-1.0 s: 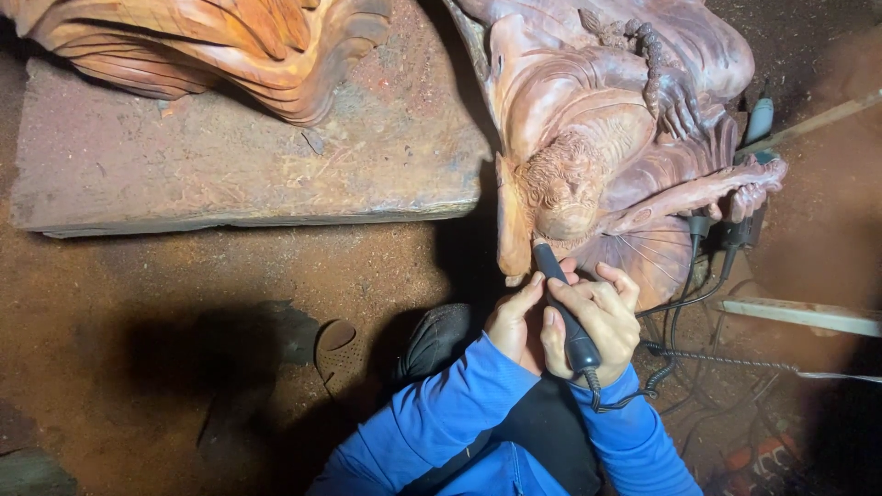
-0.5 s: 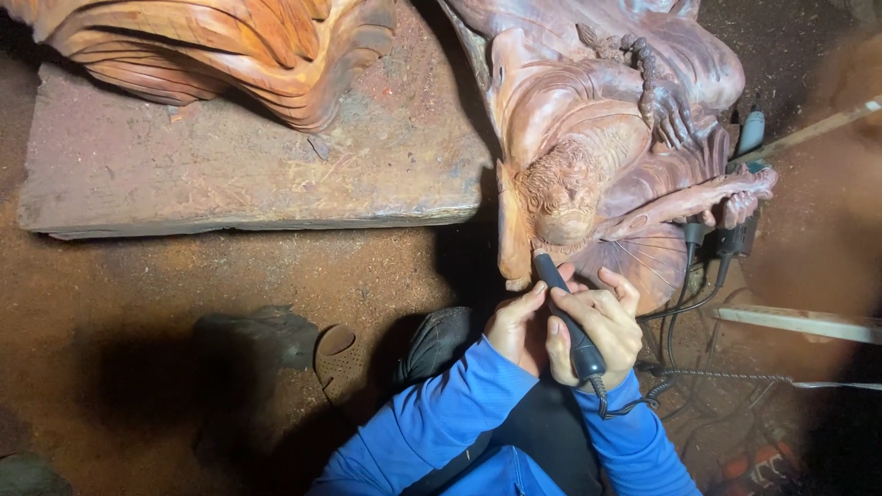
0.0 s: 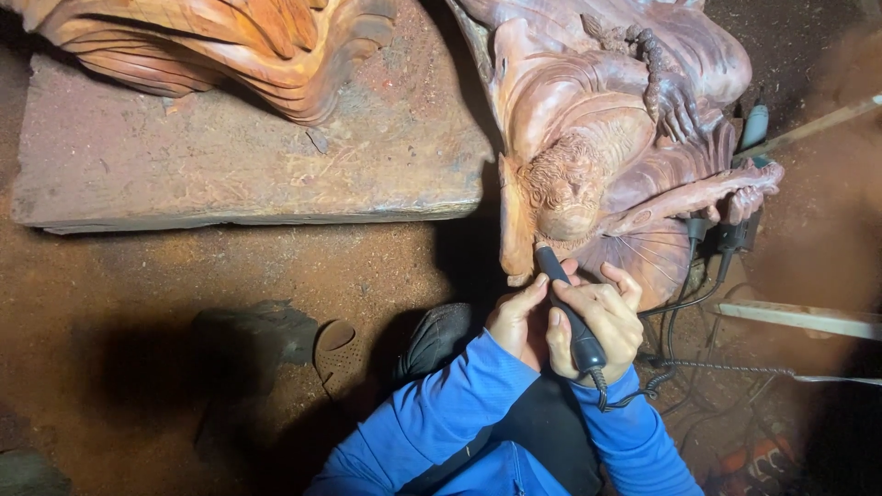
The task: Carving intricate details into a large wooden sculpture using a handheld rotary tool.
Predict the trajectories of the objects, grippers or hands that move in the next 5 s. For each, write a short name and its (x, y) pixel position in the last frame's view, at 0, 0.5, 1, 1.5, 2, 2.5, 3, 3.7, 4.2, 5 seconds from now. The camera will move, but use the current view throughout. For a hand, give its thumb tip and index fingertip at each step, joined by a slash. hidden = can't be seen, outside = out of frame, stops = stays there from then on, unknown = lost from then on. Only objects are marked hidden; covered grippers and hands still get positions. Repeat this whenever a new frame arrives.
black handheld rotary tool: (572, 311) (572, 315) (572, 312) (574, 314) (578, 318) (575, 315) (582, 321) (578, 319) (583, 326) (584, 325)
left hand: (547, 269)/(570, 262) (553, 270)/(575, 264) (550, 268)/(574, 266) (553, 270)/(573, 267) (556, 275)/(574, 275) (557, 270)/(571, 277) (559, 279)/(577, 271) (558, 277)/(574, 273) (563, 282)/(577, 283) (558, 290)/(577, 276)
right hand: (551, 307)/(551, 283) (553, 310)/(553, 285) (552, 307)/(551, 282) (554, 308)/(554, 284) (556, 311)/(557, 287) (555, 307)/(554, 284) (560, 315)/(561, 290) (559, 312)/(560, 290) (562, 317)/(563, 295) (563, 320)/(568, 298)

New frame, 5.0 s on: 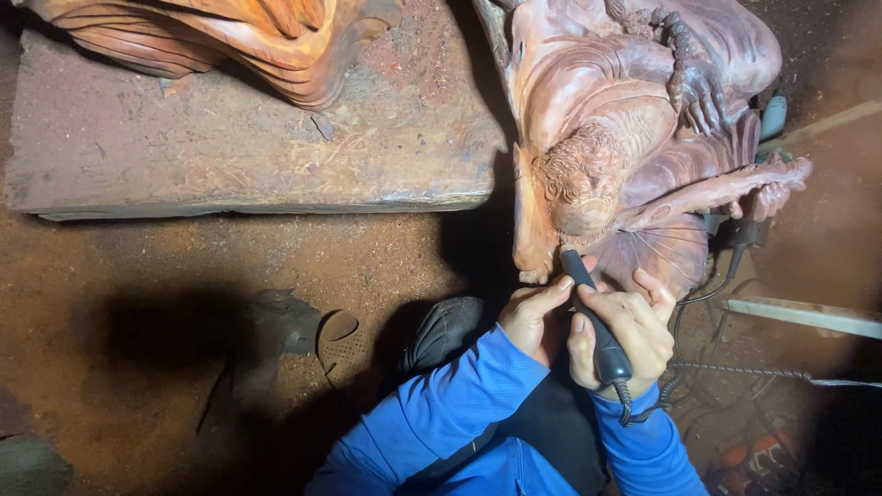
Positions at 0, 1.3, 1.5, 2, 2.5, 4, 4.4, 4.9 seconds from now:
black handheld rotary tool: (597, 320) (602, 318) (600, 316) (602, 317) (605, 322) (708, 303) (615, 320) (663, 340)
left hand: (568, 282)/(588, 268) (575, 276)/(586, 264) (576, 275)/(586, 263) (576, 273)/(586, 264) (578, 277)/(588, 262) outside (577, 281)/(601, 271) (587, 312)/(599, 293)
right hand: (575, 315)/(580, 291) (584, 308)/(584, 286) (581, 309)/(583, 286) (583, 306)/(585, 284) (582, 314)/(584, 289) (685, 330)/(716, 302) (595, 326)/(606, 294) (653, 334)/(671, 302)

